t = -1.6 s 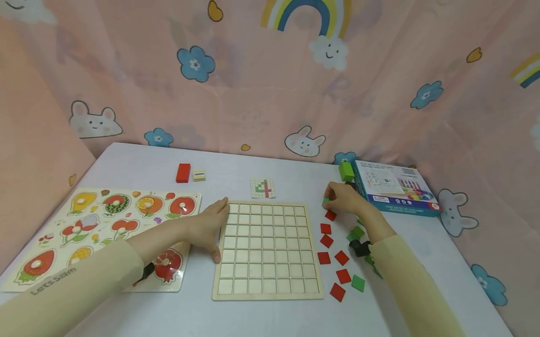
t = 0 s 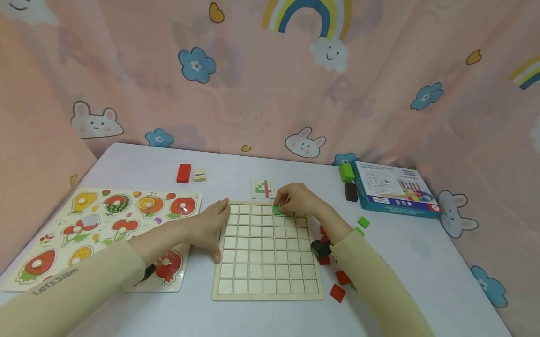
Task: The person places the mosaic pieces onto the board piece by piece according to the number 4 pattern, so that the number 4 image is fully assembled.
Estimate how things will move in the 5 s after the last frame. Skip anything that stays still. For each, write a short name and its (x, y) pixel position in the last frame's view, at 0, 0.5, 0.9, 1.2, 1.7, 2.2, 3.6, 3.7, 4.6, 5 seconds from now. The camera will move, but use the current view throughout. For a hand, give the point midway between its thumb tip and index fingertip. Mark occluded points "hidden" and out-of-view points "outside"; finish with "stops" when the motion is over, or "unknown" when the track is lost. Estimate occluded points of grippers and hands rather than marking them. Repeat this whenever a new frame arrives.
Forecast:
green square mosaic tile: (353, 239) (353, 239) (353, 239) (353, 239) (353, 239) (347, 235) (267, 221) stops
right hand: (279, 210) (302, 201) (351, 215) (357, 234) (353, 240) (349, 234) (267, 219) (267, 219) (333, 213) (360, 232)

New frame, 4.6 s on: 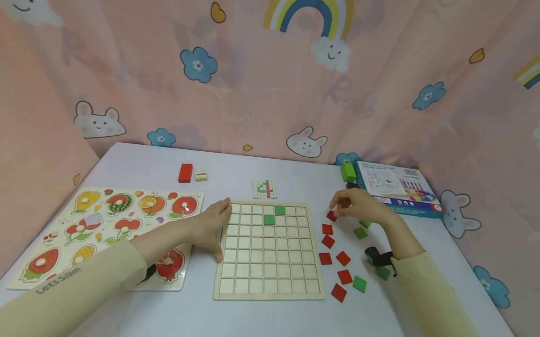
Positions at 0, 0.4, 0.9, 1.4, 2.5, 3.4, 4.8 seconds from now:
bright green square mosaic tile: (360, 232) (360, 232) (361, 231) (333, 216) (258, 229) stops
right hand: (335, 212) (361, 232) (363, 233) (334, 217) (259, 227) (272, 216) (363, 226)

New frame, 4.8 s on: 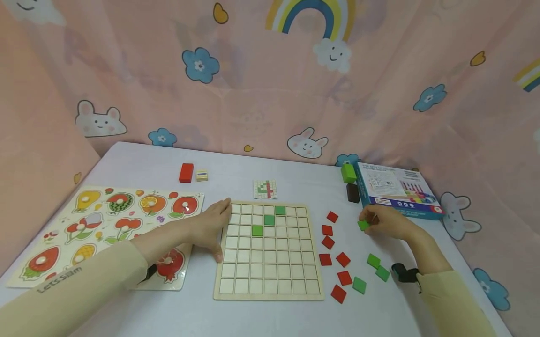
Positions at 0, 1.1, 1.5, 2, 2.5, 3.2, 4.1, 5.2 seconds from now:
bright green square mosaic tile: (364, 225) (276, 223) (250, 234) (244, 242) stops
green square mosaic tile: (359, 285) (359, 285) (359, 285) (359, 285) (359, 285) (359, 285) (359, 285) (270, 239)
right hand: (363, 228) (278, 223) (251, 233) (244, 241) (246, 240) (339, 230) (357, 283) (270, 236)

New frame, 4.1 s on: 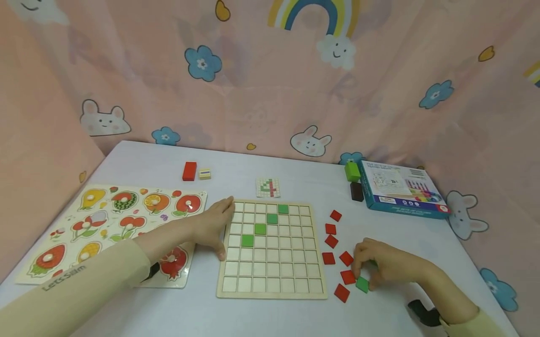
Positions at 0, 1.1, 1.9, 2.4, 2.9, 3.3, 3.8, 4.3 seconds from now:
green square mosaic tile: (363, 285) (272, 238) (246, 253) stops
bright green square mosaic tile: (377, 261) (377, 261) (377, 261) (377, 261) (377, 261) (377, 261) (377, 261) (372, 249)
right hand: (361, 283) (273, 234) (246, 254) (246, 254) (293, 224) (345, 237) (378, 257) (375, 251)

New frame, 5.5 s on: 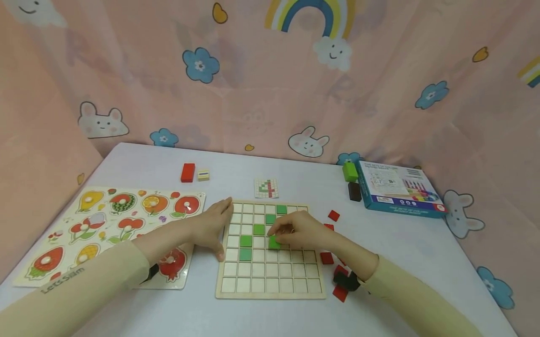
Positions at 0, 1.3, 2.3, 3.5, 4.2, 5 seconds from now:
bright green square mosaic tile: (274, 242) (259, 255) stops
green square mosaic tile: (385, 271) (385, 271) (385, 271) (328, 232) (279, 245) (271, 255)
right hand: (274, 239) (285, 233) (388, 272) (327, 230) (279, 243) (272, 254)

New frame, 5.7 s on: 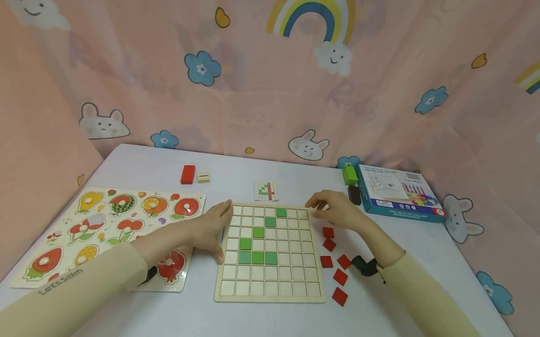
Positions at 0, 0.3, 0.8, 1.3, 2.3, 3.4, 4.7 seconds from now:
red square mosaic tile: (333, 219) (333, 219) (333, 219) (333, 217) (283, 220) stops
red square mosaic tile: (328, 232) (328, 232) (328, 232) (328, 232) (328, 232) (328, 232) (313, 222)
right hand: (311, 212) (328, 211) (333, 219) (334, 217) (284, 218) (323, 224) (312, 222)

